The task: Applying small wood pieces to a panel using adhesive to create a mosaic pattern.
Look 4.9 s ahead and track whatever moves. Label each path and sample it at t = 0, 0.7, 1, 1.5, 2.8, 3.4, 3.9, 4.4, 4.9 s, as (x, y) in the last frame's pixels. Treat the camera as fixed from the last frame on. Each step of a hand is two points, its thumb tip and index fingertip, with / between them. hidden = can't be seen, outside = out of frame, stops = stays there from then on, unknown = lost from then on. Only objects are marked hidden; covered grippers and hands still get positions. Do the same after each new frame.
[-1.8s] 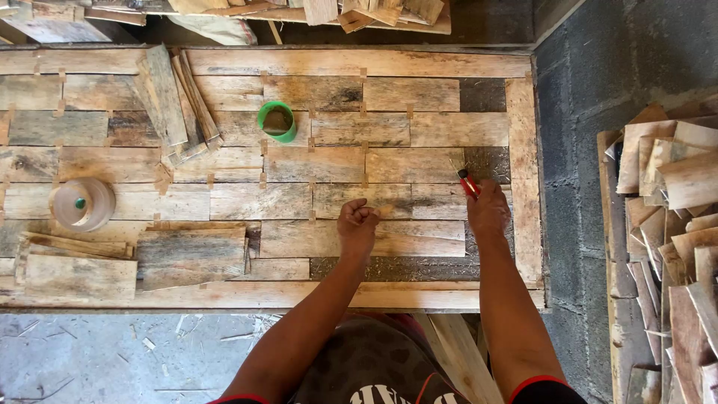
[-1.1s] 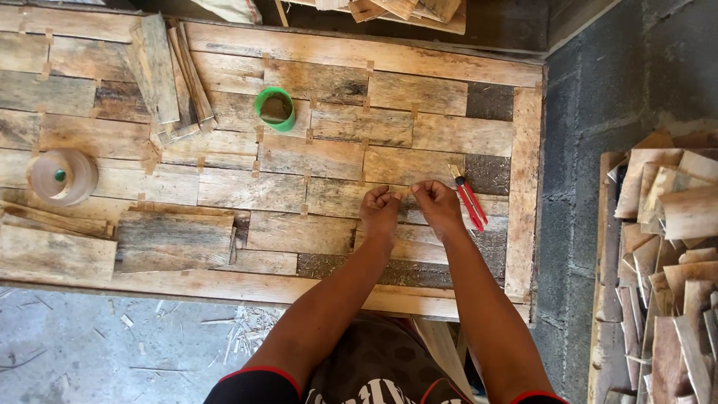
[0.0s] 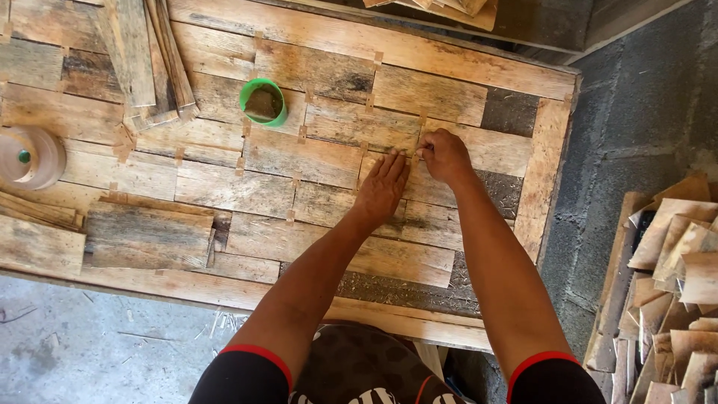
left hand: (400, 188)/(406, 159) (406, 185)/(412, 156) (406, 187)/(411, 158) (407, 190)/(412, 159) (348, 199)/(343, 182) (139, 162)/(140, 157) (150, 141)/(136, 122) (147, 130)/(149, 129) (142, 145)/(142, 136)
right hand: (418, 153)/(422, 151) (415, 150)/(420, 149) (415, 141)/(429, 134) (412, 152)/(431, 140) (430, 201)/(434, 195) (357, 259)/(360, 251) (331, 268)/(333, 260) (318, 269)/(320, 261) (279, 255)/(280, 244)

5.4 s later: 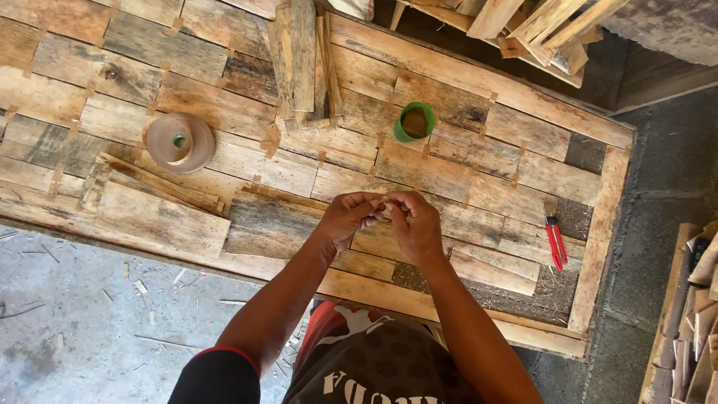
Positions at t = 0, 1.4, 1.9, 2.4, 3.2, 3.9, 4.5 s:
small brown tape piece: (383, 206) (408, 148) (412, 129) (413, 133) (419, 130) (410, 131) (437, 195)
left hand: (375, 200)/(382, 200) (406, 146)/(404, 132) (400, 122)/(399, 105) (412, 129)/(378, 120) (410, 130)/(395, 113) (401, 133)/(385, 118) (428, 194)/(415, 180)
right hand: (389, 205)/(389, 195) (414, 152)/(413, 153) (419, 133)/(420, 132) (419, 134)/(434, 128) (427, 132)/(439, 116) (426, 168)/(429, 129) (442, 199)/(441, 199)

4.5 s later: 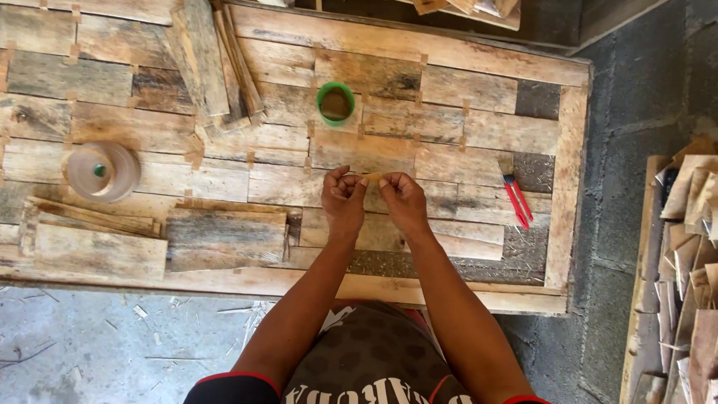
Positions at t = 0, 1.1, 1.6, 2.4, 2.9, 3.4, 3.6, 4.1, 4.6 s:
small brown tape piece: (372, 178) (458, 185) (456, 187) (458, 186) (459, 190) stops
left hand: (364, 179)/(349, 167) (441, 234)/(447, 215) (447, 228)/(455, 204) (450, 227)/(455, 202) (453, 230)/(456, 203) (404, 215)/(412, 204) (394, 240)/(396, 234) (396, 266)/(404, 248) (397, 267)/(407, 246)
right hand: (382, 182)/(382, 182) (458, 186)/(458, 187) (456, 185)/(456, 183) (451, 181)/(466, 180) (453, 187)/(468, 181) (474, 201)/(479, 184) (499, 232)/(504, 223) (469, 258)/(495, 244) (469, 257)/(492, 244)

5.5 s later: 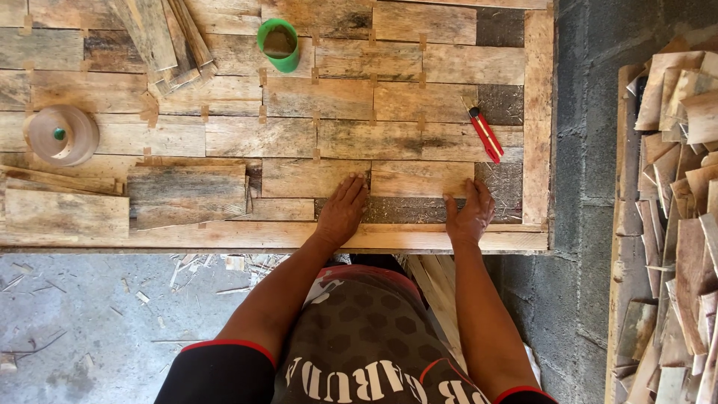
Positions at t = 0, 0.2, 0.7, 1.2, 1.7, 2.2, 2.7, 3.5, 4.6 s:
small brown tape piece: hidden hidden hidden hidden hidden hidden hidden (182, 95) (251, 144)
left hand: (365, 209)/(365, 183) (364, 211)/(364, 183) (359, 228)/(355, 198) (362, 227)/(356, 198) (354, 230)/(348, 205) (301, 230)/(295, 234) (190, 172)/(186, 169) (189, 103)/(179, 90) (234, 143)/(230, 143)
right hand: (445, 196)/(468, 180) (448, 195)/(469, 179) (457, 193)/(477, 177) (458, 193)/(476, 177) (475, 194)/(490, 180) (471, 168)/(479, 155) (386, 162)/(385, 147) (346, 198)/(345, 185) (282, 144)/(279, 144)

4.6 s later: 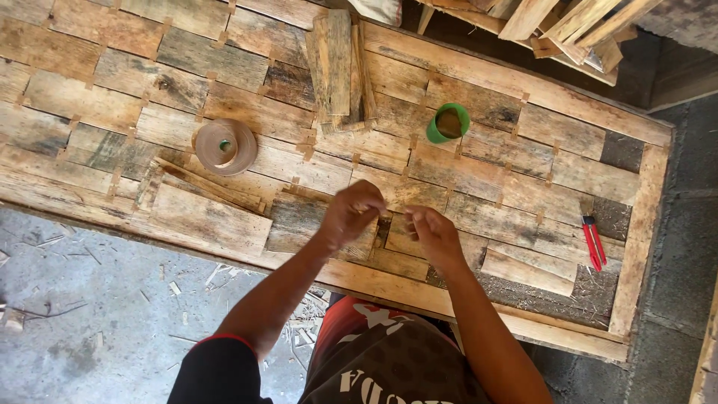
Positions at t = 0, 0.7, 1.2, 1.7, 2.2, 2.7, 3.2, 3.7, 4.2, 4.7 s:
small brown tape piece: (392, 209) (414, 194) (435, 159) (448, 138) (450, 141) (453, 135) (445, 135) (442, 138) (438, 169) (439, 220)
left hand: (382, 207)/(383, 209) (409, 195)/(407, 182) (428, 158)/(428, 155) (441, 136)/(440, 115) (445, 133)/(408, 126) (441, 124)/(424, 112) (439, 135)/(422, 116) (437, 136)/(422, 124) (428, 167)/(414, 155) (432, 213)/(420, 200)
right hand: (416, 215)/(407, 211) (423, 192)/(422, 193) (442, 160)/(442, 162) (453, 138)/(467, 131) (454, 136)/(471, 131) (460, 136)/(476, 127) (466, 143)/(474, 122) (457, 172)/(455, 132) (447, 172)/(446, 174) (448, 220)/(447, 221)

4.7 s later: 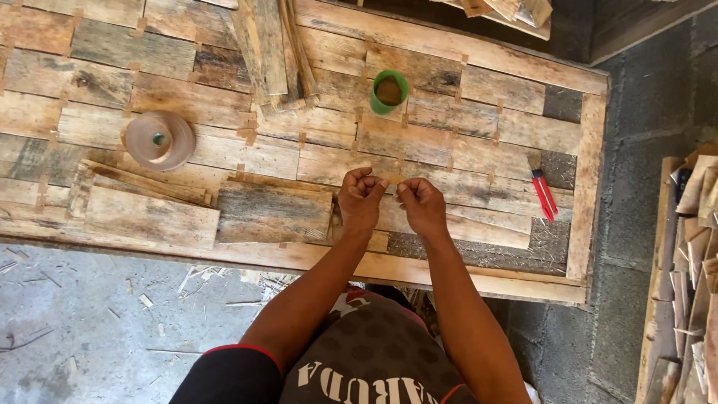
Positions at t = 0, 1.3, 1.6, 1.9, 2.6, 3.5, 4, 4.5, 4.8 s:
small brown tape piece: (392, 187) (469, 234) (503, 225) (484, 215) (475, 210) (473, 209) (473, 208) stops
left hand: (383, 181)/(370, 170) (461, 235)/(448, 223) (470, 252)/(470, 229) (475, 253)/(474, 227) (474, 247)/(476, 225) (474, 241)/(477, 218) (474, 244)/(477, 221) stops
right hand: (401, 186)/(401, 187) (482, 222)/(481, 221) (509, 222)/(510, 222) (487, 211)/(490, 210) (476, 206)/(478, 204) (473, 206)/(479, 205) (472, 202)/(485, 200) (475, 209)/(490, 203) (477, 213)/(491, 202)

